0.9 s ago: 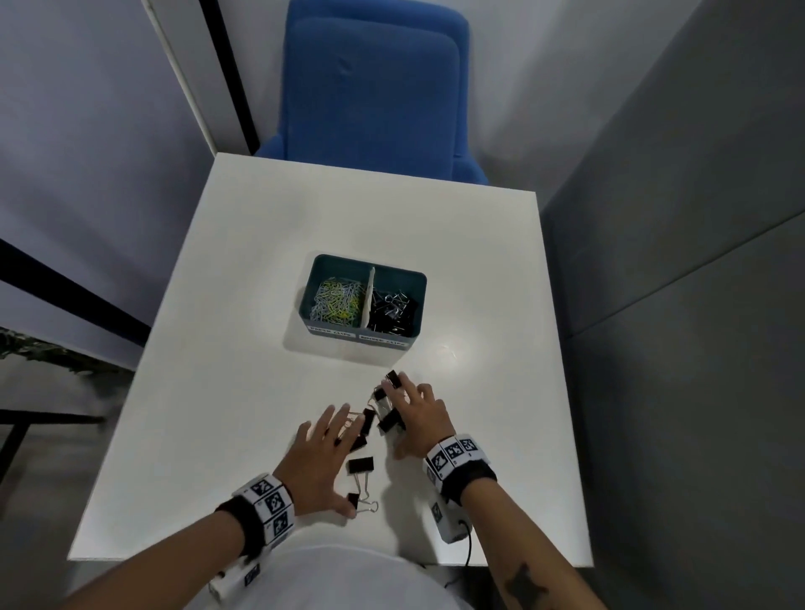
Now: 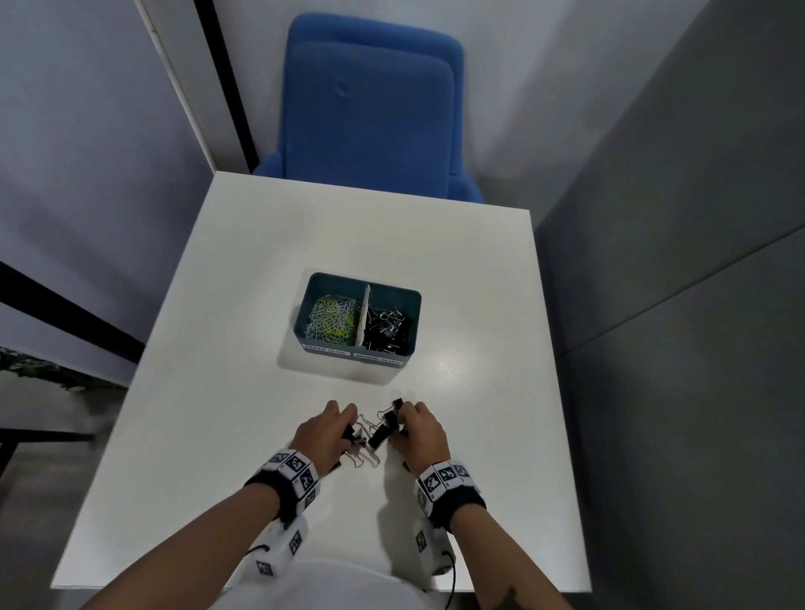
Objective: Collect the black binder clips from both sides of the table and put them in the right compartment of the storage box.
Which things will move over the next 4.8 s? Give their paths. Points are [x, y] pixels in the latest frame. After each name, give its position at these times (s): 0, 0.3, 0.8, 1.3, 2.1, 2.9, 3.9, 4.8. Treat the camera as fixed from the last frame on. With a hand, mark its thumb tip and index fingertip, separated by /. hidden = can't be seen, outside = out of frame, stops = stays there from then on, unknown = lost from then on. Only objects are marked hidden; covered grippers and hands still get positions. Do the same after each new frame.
black binder clip: [379, 436] [376, 443] [376, 443] [376, 443] [376, 443] [376, 443] [364, 458] [370, 471]
black binder clip: hidden [403, 465] [403, 465] [403, 465] [403, 465] [403, 465] hidden [415, 431]
black binder clip: hidden hidden hidden [327, 442] [327, 442] [327, 442] [343, 426] [386, 313]
black binder clip: [351, 433] [347, 422] [387, 305] hidden hidden hidden hidden hidden
black binder clip: [391, 440] [391, 440] [391, 440] [391, 440] [393, 431] [417, 334] hidden hidden
left hand: [347, 445]/[350, 424] [347, 432]/[351, 413] [400, 321]/[394, 293] [316, 485]/[325, 407] [351, 447]/[359, 413] [374, 355]/[379, 335] [348, 463]/[363, 418] [402, 316]/[394, 294]
right hand: [395, 435]/[401, 424] [404, 420]/[403, 414] [409, 351]/[419, 331] [407, 473]/[401, 398] [388, 438]/[393, 429] [408, 336]/[415, 335] [373, 461]/[364, 423] [411, 436]/[404, 424]

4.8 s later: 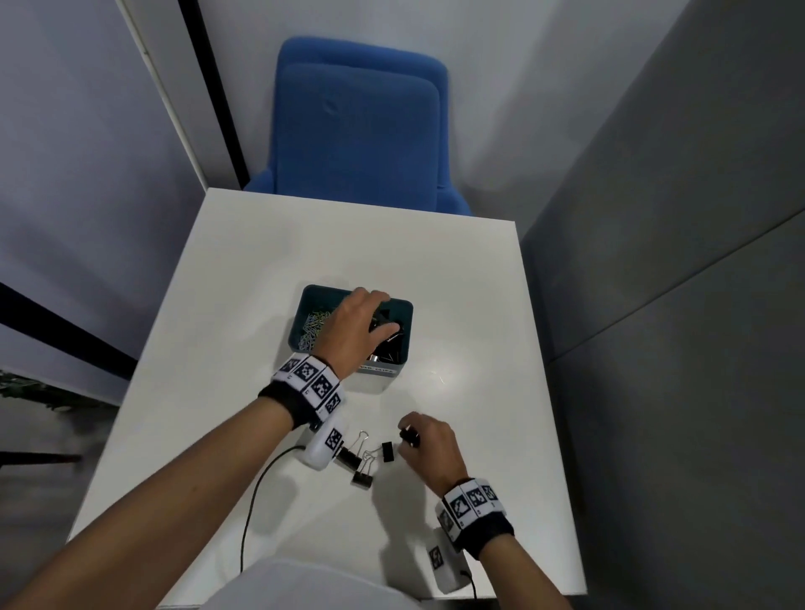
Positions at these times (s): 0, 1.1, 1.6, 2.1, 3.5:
black binder clip: [362, 479] [362, 479] [362, 479] [362, 479] [393, 458]
black binder clip: [387, 452] [384, 450] [405, 442] hidden hidden
left hand: [394, 325]/[387, 304] [303, 504]/[317, 485] [385, 356]/[380, 351] [358, 410]/[369, 390] [355, 367]/[359, 355]
right hand: [406, 443]/[399, 431] [396, 489]/[382, 478] [402, 449]/[396, 439] [391, 346]/[398, 315] [392, 464]/[384, 462]

